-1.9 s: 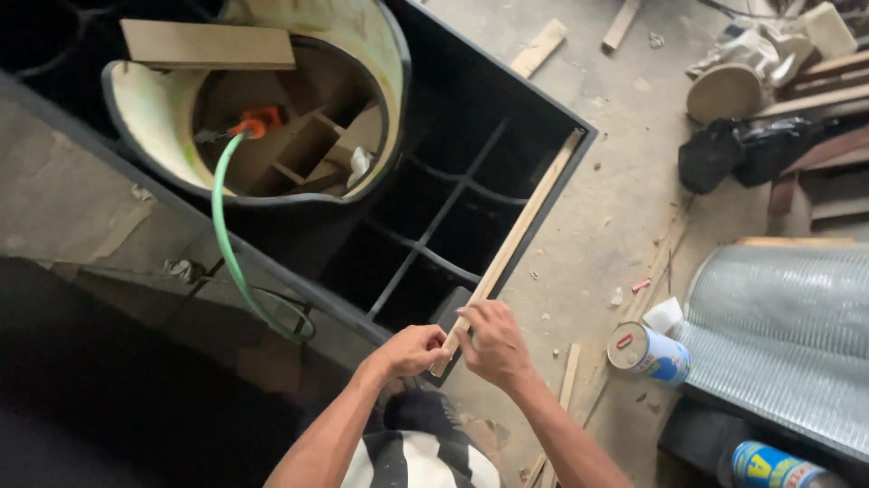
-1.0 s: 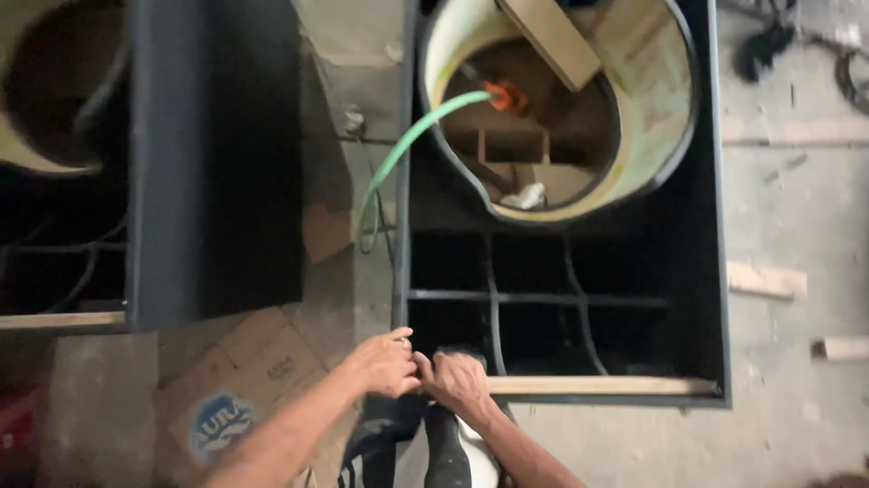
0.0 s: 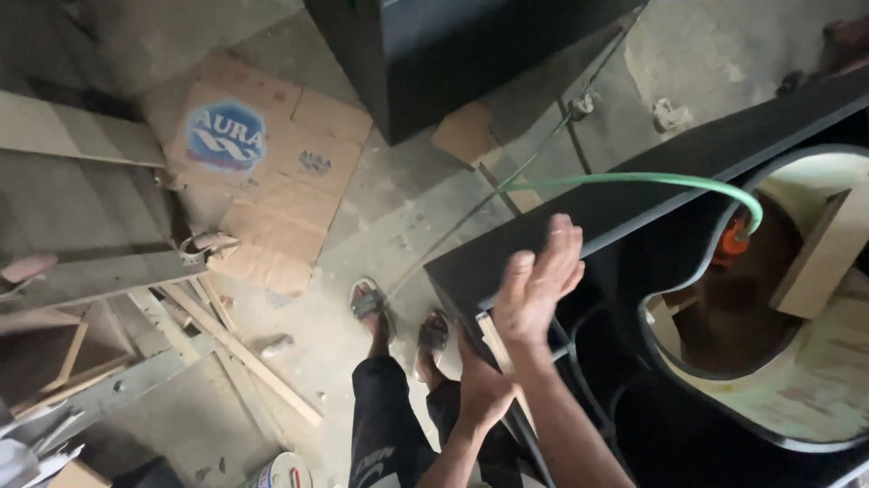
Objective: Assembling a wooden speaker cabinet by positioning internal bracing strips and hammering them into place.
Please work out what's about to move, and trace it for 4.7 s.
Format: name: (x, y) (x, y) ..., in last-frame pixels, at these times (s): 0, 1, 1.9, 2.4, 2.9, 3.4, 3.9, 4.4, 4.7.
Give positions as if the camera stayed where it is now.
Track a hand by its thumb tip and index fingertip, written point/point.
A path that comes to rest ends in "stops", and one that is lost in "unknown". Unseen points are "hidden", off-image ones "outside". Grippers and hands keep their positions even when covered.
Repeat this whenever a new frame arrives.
long plywood strip: (513, 386) hidden (543, 433) (543, 433) (520, 426) (528, 430) (604, 434) (615, 425) (608, 459)
left hand: (532, 364)/(456, 321) (507, 370)/(478, 334) (521, 411)/(512, 364) (558, 384)/(527, 372) (526, 452)/(506, 395) (545, 460)/(507, 405) (623, 443)/(607, 409) (719, 462)/(679, 432) (458, 386)/(427, 354)
right hand: (494, 265)/(531, 232) (472, 267)/(505, 236) (575, 449)/(563, 445) (598, 408)/(593, 404) (527, 477)/(537, 464) (501, 447)/(522, 447) (575, 448)/(594, 456) (613, 425)/(625, 446) (598, 452)/(614, 481)

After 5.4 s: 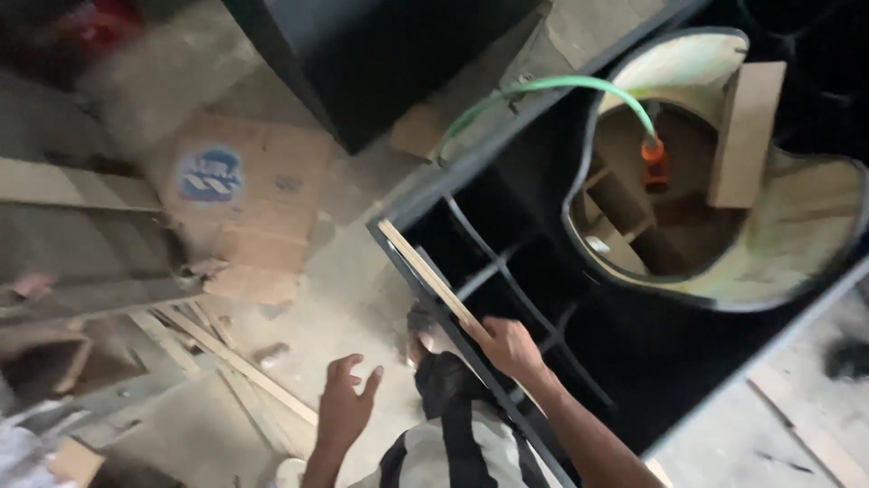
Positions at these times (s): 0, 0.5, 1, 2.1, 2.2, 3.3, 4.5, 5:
long plywood strip: (482, 336) (487, 339) (487, 338) (502, 373) (499, 365) (500, 381) (523, 396) hidden
left hand: (378, 371)/(363, 359) (532, 471)/(490, 438) (602, 454)/(514, 423) (577, 470)/(537, 442) (584, 470)/(529, 442) outside/(544, 468) unknown
right hand: (464, 321)/(481, 348) (465, 320)/(497, 340) (472, 328)/(475, 343) (581, 487)/(572, 477) (570, 471)/(555, 448) (570, 483)/(556, 445) (562, 419)/(558, 451) unknown

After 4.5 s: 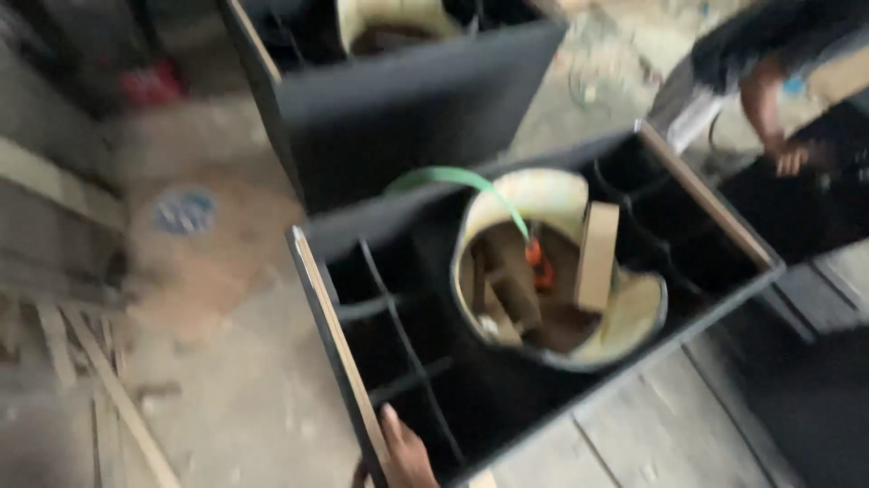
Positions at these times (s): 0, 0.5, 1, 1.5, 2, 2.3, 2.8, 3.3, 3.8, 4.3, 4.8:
long plywood strip: (350, 373) hidden hidden hidden (317, 351) (318, 350) (313, 351) (318, 347) (315, 350) (317, 354) (325, 352)
claw hammer: hidden hidden hidden (511, 301) (554, 409) outside outside outside outside outside outside

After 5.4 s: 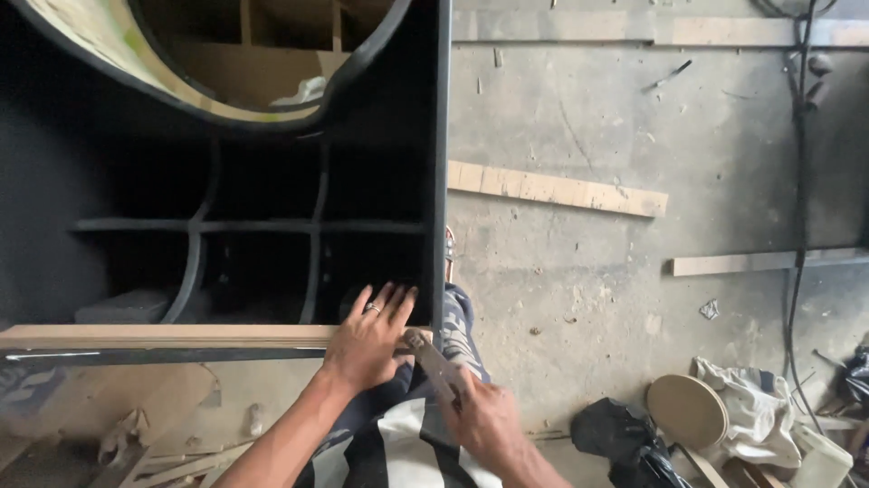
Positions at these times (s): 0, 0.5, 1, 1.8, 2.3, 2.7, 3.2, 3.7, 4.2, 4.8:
claw hammer: (451, 389) (443, 390) (444, 388) (569, 377) (525, 432) (539, 436) (582, 414) (646, 233) (667, 108) (499, 68)
left hand: (409, 356)/(415, 290) (407, 357)/(412, 290) (409, 367)/(413, 288) (445, 312)/(414, 278) (446, 336)/(416, 317) (456, 305)/(415, 317) (399, 366)/(393, 323) (414, 445)/(394, 422) (385, 363)/(364, 366) (355, 339)/(325, 355)
right hand: (447, 393)/(433, 360) (446, 400)/(450, 377) (445, 396)/(452, 371) (561, 341)/(560, 352) (511, 394)/(513, 409) (519, 391)/(522, 406) (560, 377)/(567, 397) (607, 226)/(619, 232) (631, 128)/(666, 130) (495, 104)/(512, 91)

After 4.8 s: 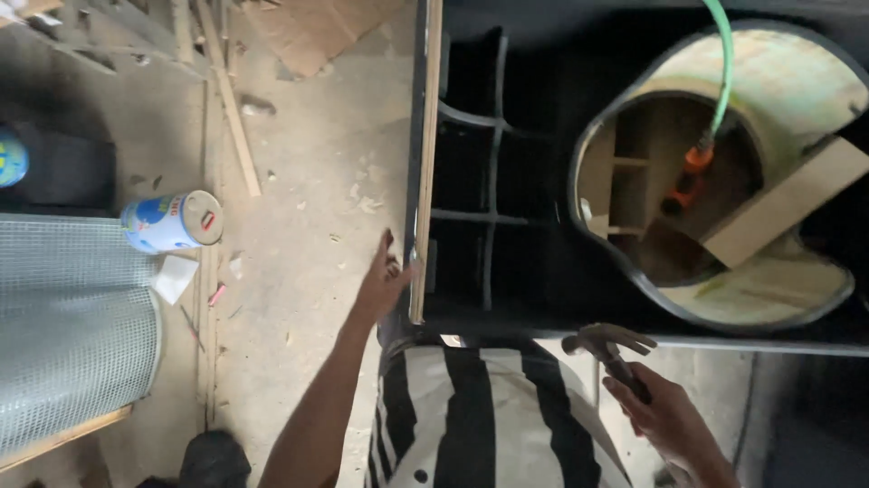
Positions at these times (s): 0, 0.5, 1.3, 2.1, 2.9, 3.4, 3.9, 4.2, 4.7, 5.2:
claw hammer: (633, 389) (634, 333) (602, 307) (526, 239) (461, 380) (475, 324) (507, 134) (501, 155) (515, 212) (454, 351)
left hand: (414, 264)/(387, 230) (427, 333)/(384, 300) (382, 315)/(370, 300) (440, 233)/(404, 225) (433, 232)/(403, 206) (426, 230)/(401, 199) (428, 237)/(396, 210) (425, 242)/(394, 216) (435, 237)/(388, 222) (431, 241)/(402, 214)
right hand: (606, 385)/(614, 398) (615, 339)/(619, 343) (582, 315)/(593, 314) (508, 195)/(503, 216) (455, 324)/(452, 324) (485, 281)/(479, 282) (524, 110)/(503, 118) (514, 120)/(491, 135) (507, 175)/(501, 191) (436, 353)/(451, 334)

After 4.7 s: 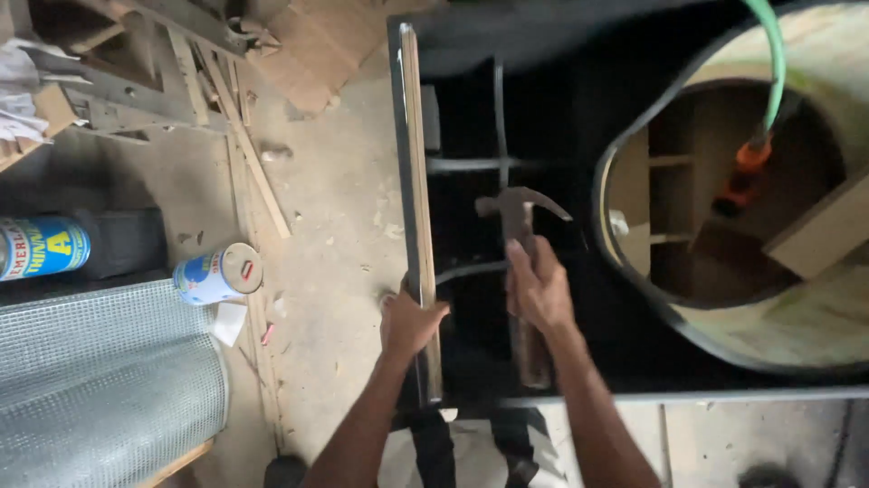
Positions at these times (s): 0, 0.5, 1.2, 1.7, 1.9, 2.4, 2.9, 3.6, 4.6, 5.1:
long plywood strip: (422, 217) (424, 223) (434, 238) (434, 237) (434, 237) (437, 227) (425, 217) stops
claw hammer: (524, 285) (479, 432) (467, 439) (458, 436) (458, 430) (463, 419) (533, 464) (672, 461) (714, 467) outside
left hand: (448, 303)/(401, 286) (442, 316)/(411, 283) (443, 318)/(419, 295) (441, 315)/(422, 308) (448, 316)/(414, 281) (443, 314)/(420, 299) (438, 351)/(404, 303) (449, 375)/(397, 331) (402, 407)/(444, 395) (405, 344)/(407, 322)
right hand: (511, 246)/(507, 260) (460, 436)/(474, 412) (445, 436)/(460, 423) (440, 438)/(458, 422) (441, 430)/(458, 413) (445, 429)/(464, 415) (529, 439)/(529, 441) (654, 437)/(649, 437) (699, 436)/(696, 430) (714, 450)/(715, 459)

